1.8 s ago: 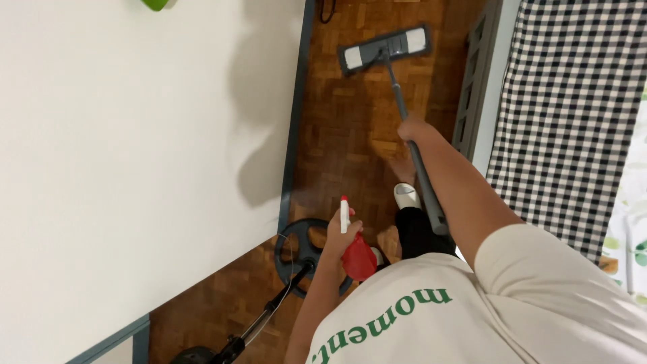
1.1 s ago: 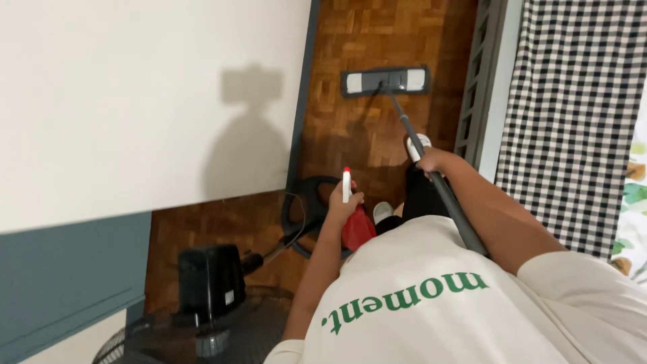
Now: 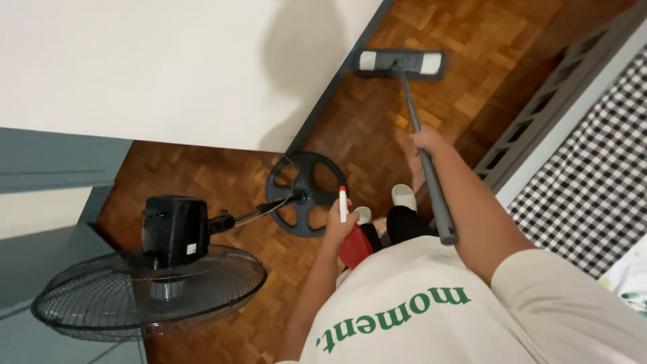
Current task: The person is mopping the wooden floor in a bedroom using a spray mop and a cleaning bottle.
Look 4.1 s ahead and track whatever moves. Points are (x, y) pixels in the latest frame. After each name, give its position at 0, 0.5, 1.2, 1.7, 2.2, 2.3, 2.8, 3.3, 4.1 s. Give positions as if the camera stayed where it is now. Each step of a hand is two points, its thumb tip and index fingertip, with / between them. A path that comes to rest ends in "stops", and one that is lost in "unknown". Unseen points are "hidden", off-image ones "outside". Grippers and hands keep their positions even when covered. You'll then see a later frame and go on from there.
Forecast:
gray flat mop: (411, 106) (412, 112) (382, 199) (380, 200) (379, 198) (381, 200) (379, 200) (377, 203) (369, 177)
red spray bottle with white nozzle: (351, 237) (354, 241) (335, 261) (326, 264) stops
left hand: (359, 214)/(351, 204) (361, 218)/(352, 206) (348, 240)/(340, 228) (336, 244)/(332, 235) (331, 246)/(327, 241) (329, 246)/(326, 240) (334, 247)/(333, 240) (332, 249)/(331, 242) (329, 246)/(324, 234)
right hand: (413, 150)/(414, 143) (414, 164)/(421, 156) (394, 255)/(399, 238) (390, 251)/(399, 235) (389, 251)/(397, 234) (389, 250)/(398, 234) (389, 250)/(396, 237) (388, 254)/(395, 238) (377, 220)/(380, 217)

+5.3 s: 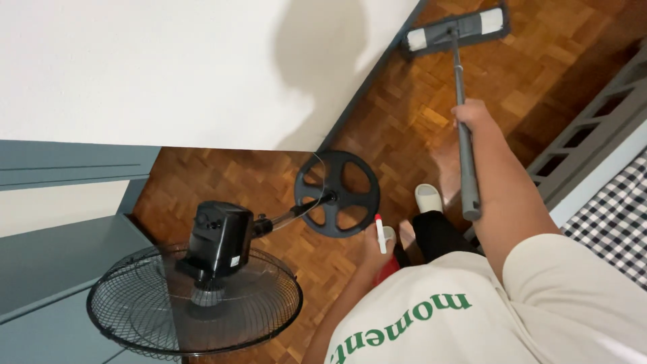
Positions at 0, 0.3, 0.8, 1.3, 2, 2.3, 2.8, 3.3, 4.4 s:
gray flat mop: (458, 71) (452, 91) (424, 148) (394, 193) (393, 197) (401, 186) (430, 151) (457, 82) (437, 145)
red spray bottle with white nozzle: (386, 260) (376, 264) (367, 268) (357, 278) (356, 279) (363, 273) (382, 249) (394, 238) (376, 267)
left hand: (395, 240)/(384, 225) (382, 242)/(368, 225) (374, 248)/(362, 230) (367, 260)/(355, 241) (366, 261)/(354, 243) (373, 255)/(361, 236) (391, 228)/(374, 210) (398, 213)/(381, 195) (389, 250)/(377, 226)
right hand: (452, 112)/(453, 122) (454, 140)/(455, 138) (432, 198)/(437, 188) (408, 241)/(412, 228) (408, 238)/(409, 230) (416, 228)/(416, 221) (438, 184)/(442, 180) (458, 123)/(463, 135) (437, 189)/(438, 189)

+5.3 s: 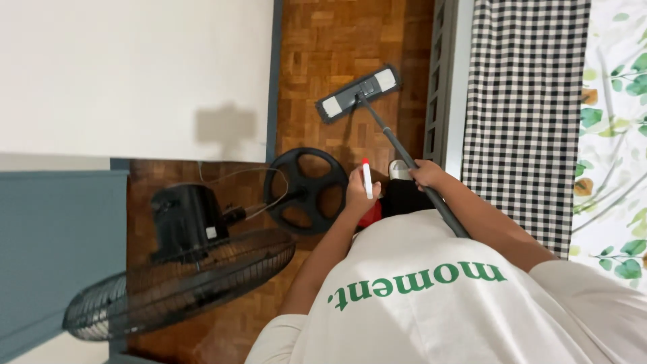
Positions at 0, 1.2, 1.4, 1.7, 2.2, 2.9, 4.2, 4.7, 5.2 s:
gray flat mop: (386, 130) (407, 65) (406, 92) (398, 142) (394, 191) (407, 224) (412, 239) (406, 235) (383, 205)
red spray bottle with white nozzle: (370, 204) (369, 189) (362, 203) (358, 228) (359, 248) (376, 272) (376, 304) (370, 297) (342, 280)
left hand: (380, 184)/(364, 167) (375, 170)/(360, 154) (372, 180)/(356, 162) (371, 209)/(358, 189) (376, 231)/(365, 208) (387, 247)/(381, 237) (379, 276)/(373, 269) (375, 273)/(365, 260) (351, 256)/(338, 240)
right hand: (409, 170)/(416, 164) (411, 101)/(408, 111) (408, 129)/(410, 139) (403, 183)/(403, 191) (402, 234)/(403, 237) (425, 271)/(426, 266) (431, 291)/(435, 286) (424, 284)/(425, 279) (395, 249)/(402, 240)

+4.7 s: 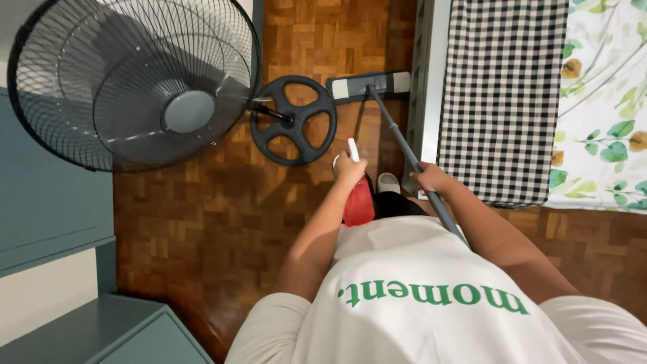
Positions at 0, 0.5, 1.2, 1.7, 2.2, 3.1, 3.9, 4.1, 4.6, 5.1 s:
gray flat mop: (393, 126) (371, 102) (363, 48) outside outside (377, 59) (317, 66) (322, 66) (342, 90) (373, 123)
red spray bottle with white nozzle: (357, 192) (328, 173) (324, 138) (337, 95) (341, 70) (326, 142) (317, 140) (322, 129) (324, 152) (324, 199)
left hand: (361, 164)/(351, 157) (336, 145)/(324, 135) (338, 116)/(328, 100) (347, 76)/(332, 62) (345, 50)/(328, 39) (334, 118)/(319, 103) (321, 116)/(302, 107) (327, 104)/(307, 95) (340, 134)/(327, 114) (342, 184)/(334, 162)
right hand: (412, 175)/(414, 174) (383, 146)/(391, 142) (373, 89)/(376, 94) (370, 4)/(374, 15) outside (396, 102)/(400, 106) (354, 112)/(356, 111) (352, 96)/(361, 103) (359, 130)/(364, 134) (378, 164)/(381, 167)

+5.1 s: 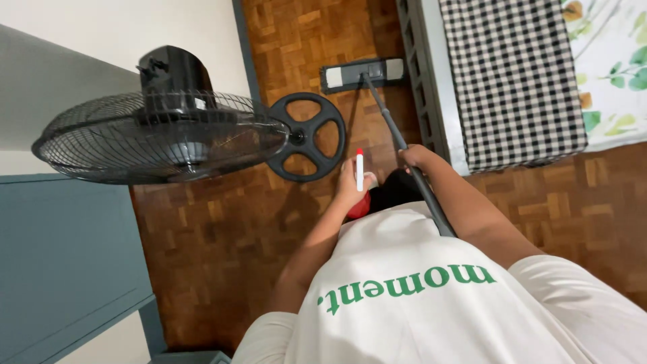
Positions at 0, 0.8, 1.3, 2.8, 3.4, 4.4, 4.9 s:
gray flat mop: (385, 112) (420, 165) (426, 172) (409, 149) (429, 192) (408, 248) (406, 246)
red spray bottle with white nozzle: (359, 197) (401, 243) (405, 243) (381, 222) (408, 254) (373, 322) (368, 322)
left hand: (373, 177)/(359, 158) (402, 222)/(385, 208) (411, 222)/(392, 207) (392, 203)/(377, 184) (418, 232)/(402, 216) (383, 293)/(379, 286) (375, 298)/(372, 289)
right hand: (401, 150)/(404, 154) (443, 208)/(444, 206) (448, 217)/(450, 215) (421, 200)/(430, 200) (446, 245)/(458, 239) (426, 302)/(433, 293) (425, 299)/(431, 292)

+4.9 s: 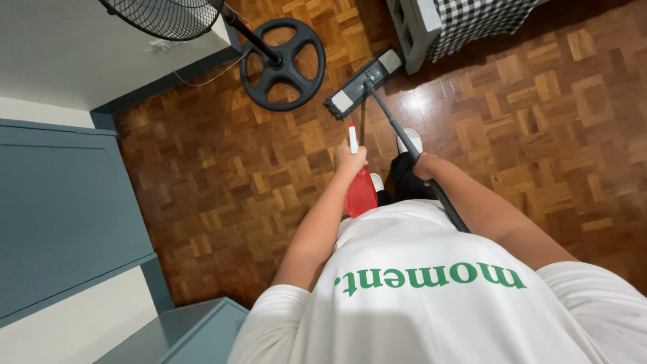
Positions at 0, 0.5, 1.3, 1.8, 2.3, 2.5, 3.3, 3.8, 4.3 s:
gray flat mop: (392, 119) (400, 104) (397, 40) outside outside outside (392, 41) (387, 89) (374, 141)
red spray bottle with white nozzle: (359, 182) (367, 171) (370, 130) (340, 88) (309, 68) (311, 69) (350, 119) (329, 178) (314, 221)
left hand: (362, 152)/(358, 148) (370, 140)/(367, 141) (371, 95)/(360, 94) (342, 55)/(335, 57) (313, 39)/(307, 40) (311, 40)/(305, 40) (348, 88)/(337, 85) (326, 148)/(316, 144) (315, 194)/(307, 187)
right hand: (418, 168)/(425, 167) (418, 150)/(426, 153) (416, 79)/(423, 85) (383, 31)/(390, 40) outside outside/(369, 2) (411, 88)/(423, 90) (406, 139)/(416, 135) (393, 191)/(403, 183)

